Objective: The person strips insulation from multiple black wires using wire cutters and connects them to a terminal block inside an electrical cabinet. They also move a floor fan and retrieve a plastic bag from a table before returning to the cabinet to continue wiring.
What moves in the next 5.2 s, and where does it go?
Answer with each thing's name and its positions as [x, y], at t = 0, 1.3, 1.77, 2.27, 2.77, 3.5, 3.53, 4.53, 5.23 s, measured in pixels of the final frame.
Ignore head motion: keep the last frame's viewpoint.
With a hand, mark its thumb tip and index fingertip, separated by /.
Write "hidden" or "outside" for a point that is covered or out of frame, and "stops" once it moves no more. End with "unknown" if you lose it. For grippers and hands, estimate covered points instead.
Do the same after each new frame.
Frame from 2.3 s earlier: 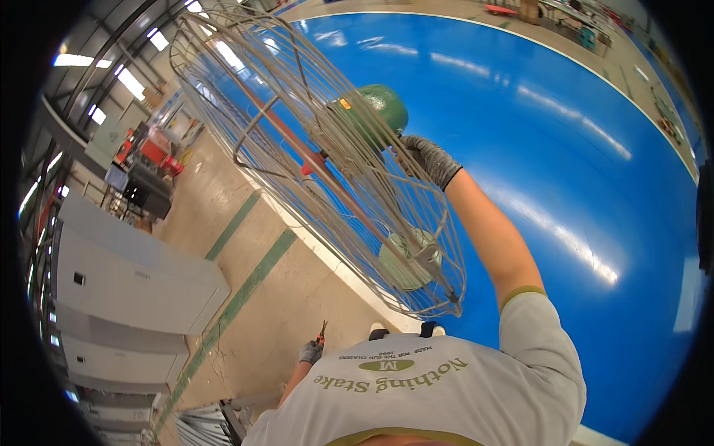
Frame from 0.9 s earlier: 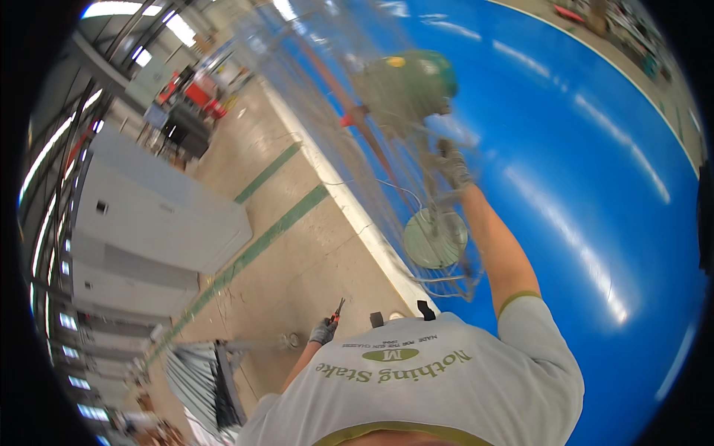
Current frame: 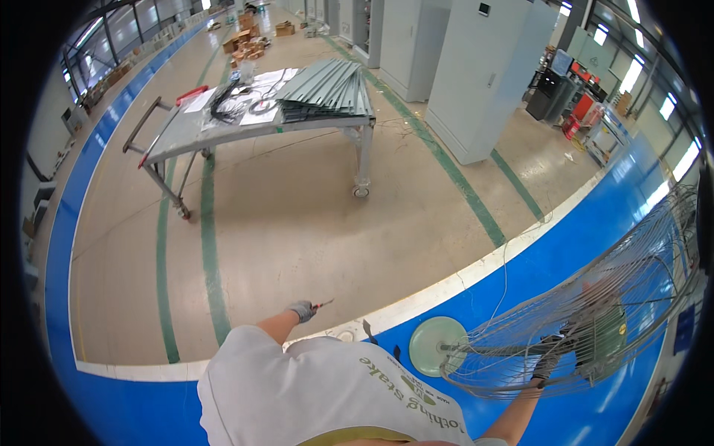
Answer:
green pedestal fan: [591, 334] [545, 191] [525, 150] [499, 84] [450, 42] [436, 44] [438, 46] [445, 45] [449, 51]
orange-handled wire strippers: [319, 306] [315, 238] [320, 223] [322, 209] [321, 189] hidden hidden [344, 170] [273, 221]
left hand: [319, 311]/[310, 313] [313, 244]/[308, 247] [317, 226]/[309, 229] [320, 211]/[313, 214] [321, 192]/[316, 197] [347, 174]/[343, 186] [347, 175]/[343, 186] [349, 170]/[344, 180] [279, 220]/[278, 229]
right hand: [554, 336]/[568, 333] [523, 243]/[529, 245] [514, 203]/[521, 202] [495, 130]/[501, 129] [452, 81]/[458, 81] [430, 79]/[434, 78] [431, 80]/[434, 79] [440, 79]/[444, 79] [315, 65]/[316, 61]

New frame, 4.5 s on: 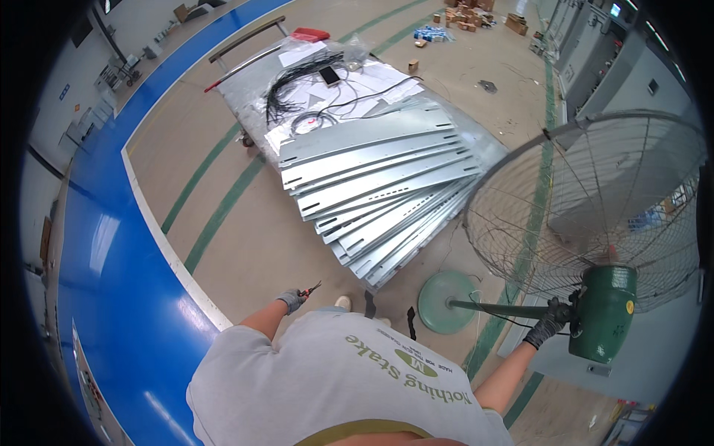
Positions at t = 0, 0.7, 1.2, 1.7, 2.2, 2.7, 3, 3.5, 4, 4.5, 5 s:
green pedestal fan: [606, 290] [594, 315] stops
orange-handled wire strippers: [309, 291] [235, 261] [202, 261] [194, 214] [197, 190] [188, 186] [177, 178] [174, 168] [188, 150] [193, 138] [195, 144]
left hand: [308, 298]/[299, 299] [234, 267]/[233, 271] [205, 259]/[203, 266] [193, 214]/[191, 220] [195, 191]/[194, 195] [191, 187]/[190, 190] [181, 183]/[180, 186] [182, 170]/[180, 174] [190, 151]/[188, 154] [193, 141]/[190, 145] [193, 144]/[191, 148]
right hand: [554, 299]/[558, 304] [342, 141]/[350, 135] [324, 91]/[337, 82] [329, 89]/[344, 76] [326, 89]/[345, 74] [272, 105]/[279, 94] [246, 99]/[252, 88] [325, 88]/[337, 79] [329, 89]/[344, 77] [361, 59]/[383, 55] [365, 45]/[374, 43]

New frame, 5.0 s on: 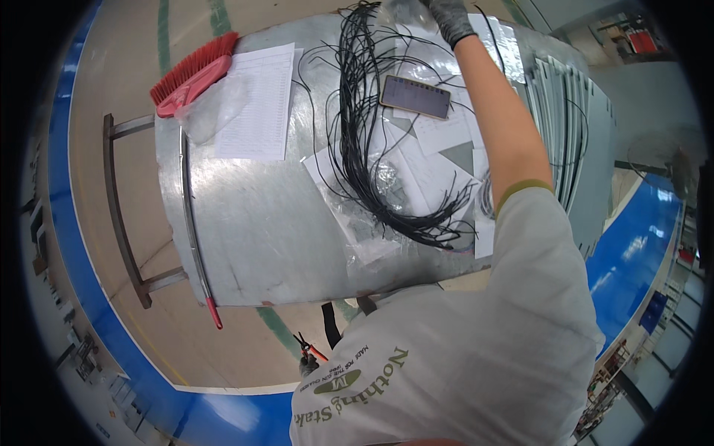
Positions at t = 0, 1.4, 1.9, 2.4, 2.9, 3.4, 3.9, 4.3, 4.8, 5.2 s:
orange-handled wire strippers: [308, 348] [265, 377] [163, 323] [100, 265] [112, 197] [110, 83] [143, 19] outside outside outside
small clear plastic bag of parts: [406, 11] [115, 344] [114, 294] [141, 228] [128, 140] [139, 80] outside outside outside outside
left hand: [311, 352]/[312, 355] [266, 379]/[271, 379] [204, 353]/[209, 355] [99, 266]/[102, 267] [111, 199]/[112, 201] [109, 83]/[109, 86] [142, 18]/[142, 22] outside outside outside
right hand: outside [106, 340]/[100, 333] [116, 290]/[117, 287] [148, 213]/[149, 204] [139, 136]/[144, 127] [147, 84]/[155, 79] outside outside outside outside

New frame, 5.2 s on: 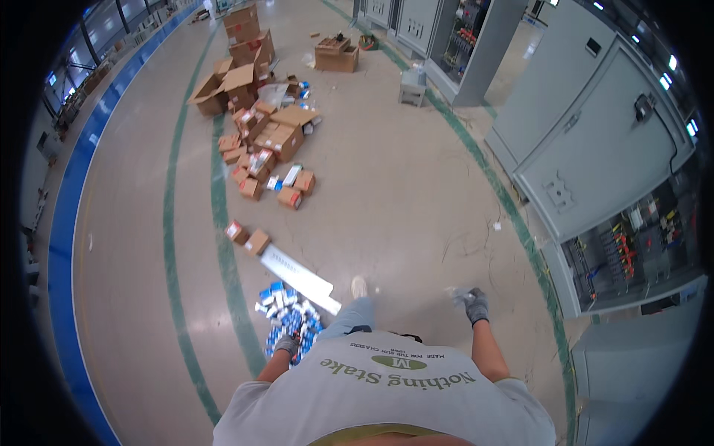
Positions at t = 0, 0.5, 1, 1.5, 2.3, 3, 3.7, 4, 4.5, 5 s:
orange-handled wire strippers: [299, 332] [314, 163] [314, 155] [305, 59] [294, 61] [302, 43] [372, 13] [391, 6] [384, 0] outside
small clear plastic bag of parts: [459, 297] [440, 214] [406, 90] [372, 51] [334, 31] [334, 41] [345, 15] [345, 15] hidden hidden
left hand: [298, 337]/[291, 340] [318, 165]/[313, 168] [313, 154]/[310, 157] [306, 57]/[304, 63] [294, 60]/[292, 63] [302, 42]/[302, 44] [370, 15]/[371, 16] [386, 5]/[387, 8] outside/[386, 2] outside
right hand: [466, 298]/[468, 293] [451, 210]/[453, 211] [409, 95]/[412, 93] [378, 53]/[381, 53] [337, 35]/[340, 37] [340, 47]/[342, 49] [366, 11]/[370, 13] [388, 6]/[386, 8] [381, 0]/[380, 2] outside

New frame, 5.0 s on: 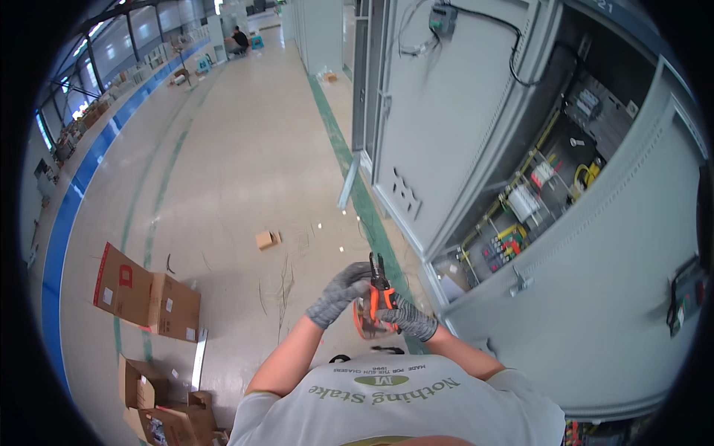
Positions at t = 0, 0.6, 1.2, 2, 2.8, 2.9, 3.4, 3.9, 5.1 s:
orange-handled wire strippers: [379, 285] [395, 156] [431, 130] [424, 87] [440, 43] [442, 44] [433, 61] [430, 59] [433, 65]
left hand: [368, 284]/[377, 272] [328, 135]/[332, 134] [403, 53]/[407, 51] [413, 51]/[415, 47] [424, 50]/[427, 49] stops
right hand: [378, 317]/[368, 299] [377, 163]/[384, 160] [410, 132]/[422, 132] [417, 88]/[428, 87] [428, 49]/[437, 48] [428, 50]/[437, 49] [424, 73]/[438, 60] [421, 72]/[437, 59] [421, 76]/[440, 69]

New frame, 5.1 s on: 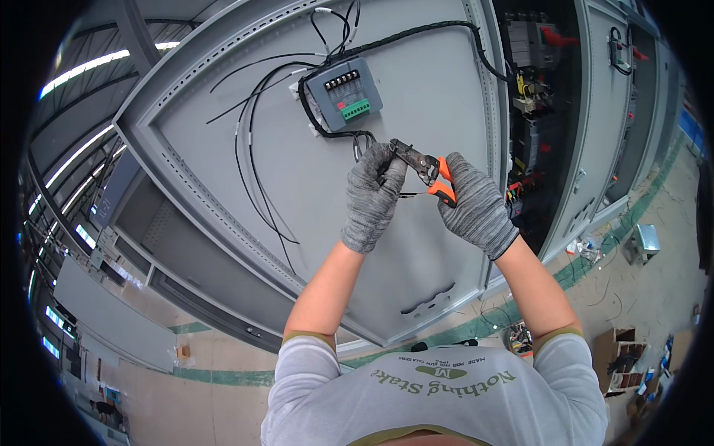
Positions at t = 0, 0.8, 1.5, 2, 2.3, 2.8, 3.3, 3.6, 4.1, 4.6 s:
orange-handled wire strippers: [430, 171] [465, 140] [437, 108] [433, 167] [433, 169] [436, 169] [436, 175] [434, 173] [506, 140] [541, 86]
bunch of black wires with white labels: [379, 164] [386, 163] [386, 164] [377, 169] [379, 170] [380, 169] [379, 167] [377, 167] [376, 168] [367, 178]
left hand: [400, 160]/[399, 157] [408, 162]/[416, 160] [414, 162]/[414, 162] [401, 166]/[406, 160] [402, 171]/[406, 162] [403, 169]/[408, 160] [403, 166]/[408, 160] [405, 164]/[413, 161] [400, 170]/[407, 168] [391, 173]/[394, 167]
right hand: [448, 198]/[452, 162] [451, 172]/[454, 147] [419, 147]/[426, 126] [453, 192]/[451, 151] [452, 193]/[453, 151] [452, 194]/[454, 152] [442, 206]/[440, 173] [444, 217]/[428, 192] [491, 150]/[490, 126] [487, 109]/[493, 94]

